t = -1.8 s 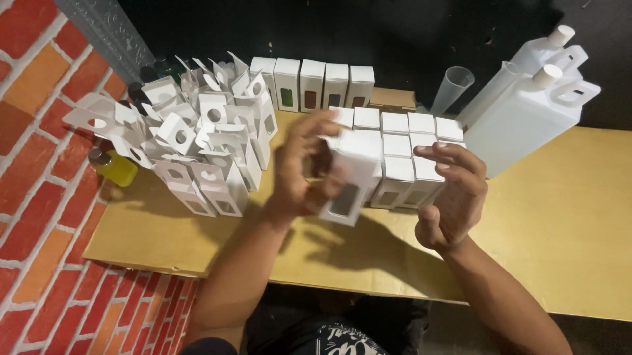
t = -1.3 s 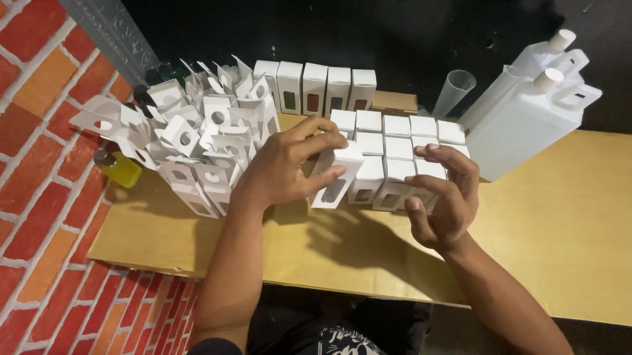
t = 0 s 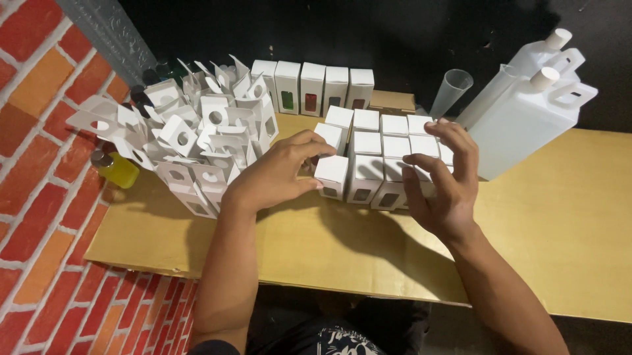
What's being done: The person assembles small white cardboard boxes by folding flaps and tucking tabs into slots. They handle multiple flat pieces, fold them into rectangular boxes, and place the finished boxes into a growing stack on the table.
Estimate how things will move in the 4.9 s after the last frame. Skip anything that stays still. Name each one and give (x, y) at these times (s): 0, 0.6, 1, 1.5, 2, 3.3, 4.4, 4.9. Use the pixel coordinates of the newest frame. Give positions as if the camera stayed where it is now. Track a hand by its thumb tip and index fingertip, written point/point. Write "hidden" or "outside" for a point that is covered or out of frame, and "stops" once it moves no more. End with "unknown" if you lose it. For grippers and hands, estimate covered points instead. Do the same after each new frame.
small white window box, closed top: (332, 177) (333, 172) (332, 173) (334, 175) (332, 162) stops
white window box with round-hole flap: (259, 143) (259, 143) (259, 143) (259, 143) (259, 143) (279, 154) (318, 219) (381, 206)
left hand: (318, 189)/(332, 156) (339, 194)/(331, 98) (353, 169)/(319, 100) (325, 116)/(321, 115) (310, 123)/(291, 107) (267, 143)/(267, 122) (326, 222)/(339, 190) (389, 220)/(389, 206)
right hand: (409, 164)/(407, 160) (494, 140)/(464, 107) (500, 136)/(472, 110) (499, 138)/(458, 113) (497, 138)/(459, 113) (365, 202)/(378, 151) (369, 210)/(373, 160) (368, 251)/(388, 201)

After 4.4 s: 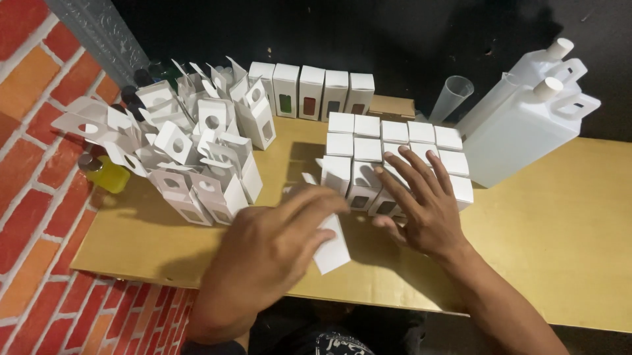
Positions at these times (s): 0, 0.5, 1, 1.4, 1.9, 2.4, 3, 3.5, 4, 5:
white window box with round-hole flap: (326, 237) (388, 221) (411, 203) (404, 204) (391, 209) (401, 204) (407, 211) (414, 205) (412, 200) (421, 213)
left hand: (331, 236)/(345, 204) (396, 234)/(396, 221) (404, 222)/(377, 168) (412, 247)/(380, 167) (383, 232)/(353, 145) (415, 239)/(372, 169) (379, 219)/(370, 150) (378, 217)/(397, 168) (396, 223)/(409, 210) (414, 235)/(408, 205)
right hand: (372, 221)/(377, 169) (371, 264)/(392, 212) (386, 235)/(433, 167) (426, 220)/(403, 178) (388, 231)/(390, 219) (395, 235)/(423, 195) (403, 243)/(437, 216) (401, 236)/(434, 196) (407, 253)/(433, 200) (414, 244)/(436, 215)

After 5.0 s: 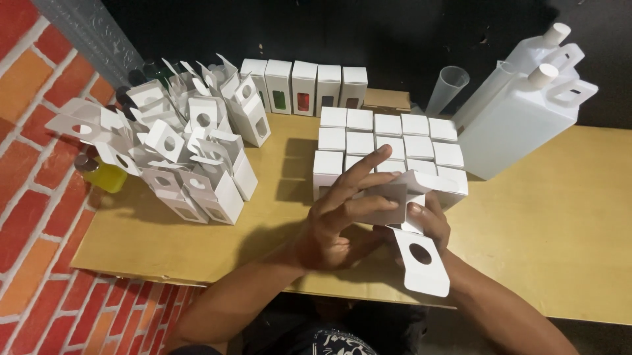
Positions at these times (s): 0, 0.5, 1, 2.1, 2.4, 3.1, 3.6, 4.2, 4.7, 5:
white window box with round-hole flap: (403, 209) (404, 209) (403, 213) (405, 214) (408, 217) (406, 221) (372, 193) (364, 236) (367, 246) (397, 237)
left hand: (399, 231)/(389, 202) (396, 229)/(399, 207) (390, 233)/(406, 214) (400, 235)/(394, 230) (394, 242)/(385, 216) (388, 238)/(384, 222) (371, 212)/(346, 172) (359, 213)/(367, 179) (373, 201)/(380, 169) (369, 220)/(391, 170)
right hand: (402, 241)/(422, 211) (404, 243)/(437, 215) (423, 256)/(460, 242) (385, 215)/(407, 220) (388, 227)/(409, 229) (410, 235)/(423, 235) (380, 233)/(442, 221) (403, 210)/(407, 225) (390, 217)/(383, 227) (396, 205)/(407, 194)

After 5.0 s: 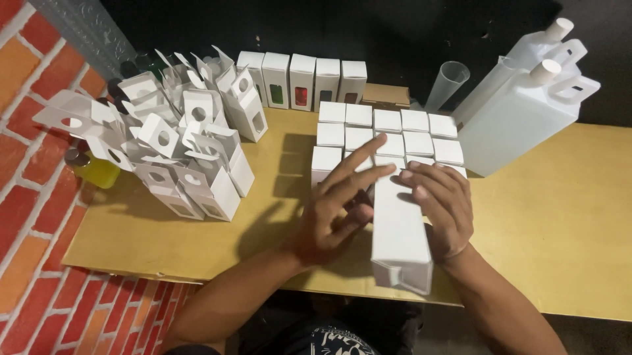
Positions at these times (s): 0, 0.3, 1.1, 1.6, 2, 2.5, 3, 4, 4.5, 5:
white window box with round-hole flap: (400, 232) (427, 222) (420, 172) (407, 173) (393, 178) (404, 174) (418, 187) (407, 189) (393, 194) (418, 200)
left hand: (372, 214)/(395, 164) (402, 240)/(404, 173) (393, 218)/(381, 171) (391, 214)/(379, 177) (395, 216)/(368, 177) (380, 198)/(372, 171) (358, 234)/(408, 167) (308, 166)/(368, 153) (387, 219)/(373, 158) (400, 231)/(403, 183)
right hand: (398, 199)/(410, 188) (407, 203)/(434, 174) (425, 208)/(461, 153) (435, 201)/(410, 161) (409, 201)/(395, 221) (438, 195)/(414, 210) (416, 234)/(474, 148) (402, 216)/(459, 180) (376, 243)/(424, 200) (401, 231)/(436, 198)

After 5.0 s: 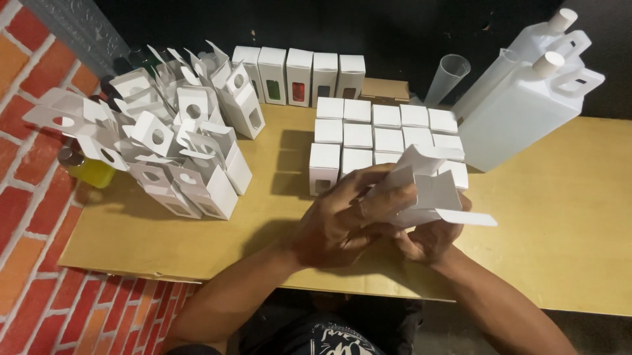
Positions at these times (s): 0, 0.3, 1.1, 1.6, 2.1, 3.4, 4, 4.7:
white window box with round-hole flap: (415, 197) (412, 206) (402, 210) (414, 222) (415, 229) (411, 215) stops
left hand: (397, 229)/(400, 180) (391, 236)/(406, 202) (378, 233)/(369, 210) (394, 224)/(394, 221) (397, 234)/(413, 222) (397, 237)/(398, 200) (393, 235)/(405, 205) (397, 231)/(410, 213)
right hand: (398, 228)/(433, 195) (396, 233)/(474, 216) (416, 236)/(429, 249) (509, 304)/(515, 259) (451, 220)/(464, 236) (417, 260)/(425, 199) (437, 216)/(444, 207) (412, 246)/(448, 209)

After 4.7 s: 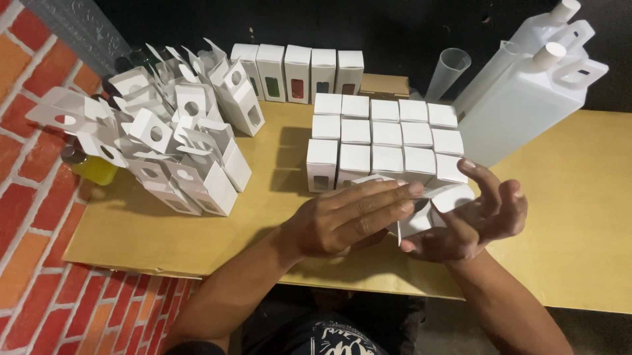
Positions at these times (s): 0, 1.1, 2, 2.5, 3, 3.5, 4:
white window box with round-hole flap: (411, 214) (407, 215) (407, 213) (404, 207) (392, 207) (393, 207) (400, 207)
left hand: (395, 227)/(406, 208) (397, 243)/(403, 201) (396, 211)/(407, 207) (390, 207)/(401, 195) (394, 225)/(391, 183) (396, 233)/(394, 179) (395, 235)/(381, 174)
right hand: (411, 241)/(447, 204) (406, 249)/(438, 206) (443, 192)/(453, 215) (427, 185)/(437, 199) (394, 237)/(442, 181) (388, 231)/(411, 182) (421, 238)/(461, 195)

